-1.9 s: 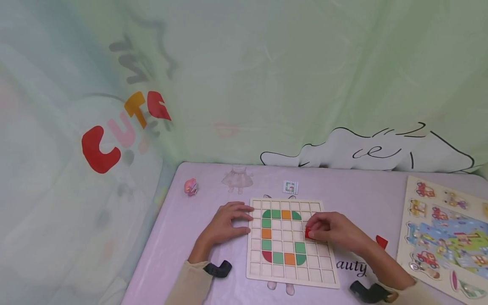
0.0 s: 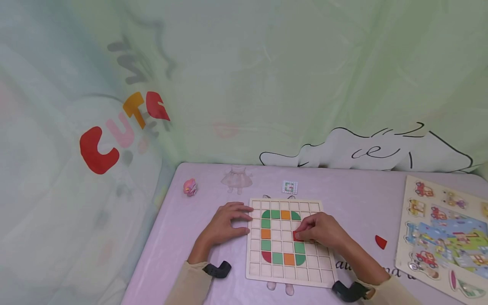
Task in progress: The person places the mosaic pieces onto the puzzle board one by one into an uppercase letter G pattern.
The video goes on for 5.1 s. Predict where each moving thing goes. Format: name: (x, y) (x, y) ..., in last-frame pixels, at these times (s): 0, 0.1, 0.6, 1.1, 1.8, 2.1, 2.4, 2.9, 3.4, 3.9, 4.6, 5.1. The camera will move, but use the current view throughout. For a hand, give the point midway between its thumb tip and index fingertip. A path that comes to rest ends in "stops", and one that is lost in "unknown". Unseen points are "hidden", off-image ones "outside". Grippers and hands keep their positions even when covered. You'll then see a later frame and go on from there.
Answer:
red quarter-circle mosaic piece: (380, 242) (380, 242) (380, 242) (380, 242) (380, 242) (380, 242) (380, 242) (379, 239) (379, 238) (374, 236) (331, 232) (307, 231)
right hand: (306, 235) (307, 236) (308, 236) (308, 236) (335, 228) (361, 227) (380, 232) (387, 239) (388, 241) (385, 238) (340, 229) (318, 230)

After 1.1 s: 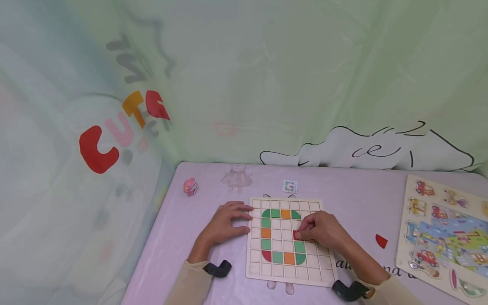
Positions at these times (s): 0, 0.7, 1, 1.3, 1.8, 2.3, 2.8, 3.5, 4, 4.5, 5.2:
red quarter-circle mosaic piece: (381, 241) (381, 241) (381, 241) (381, 241) (380, 238) (379, 238) (375, 235) (331, 232) (307, 231) (291, 234) (287, 236)
right hand: (308, 235) (336, 228) (362, 226) (380, 231) (387, 239) (389, 240) (386, 237) (341, 228) (319, 229) (304, 230) (299, 232)

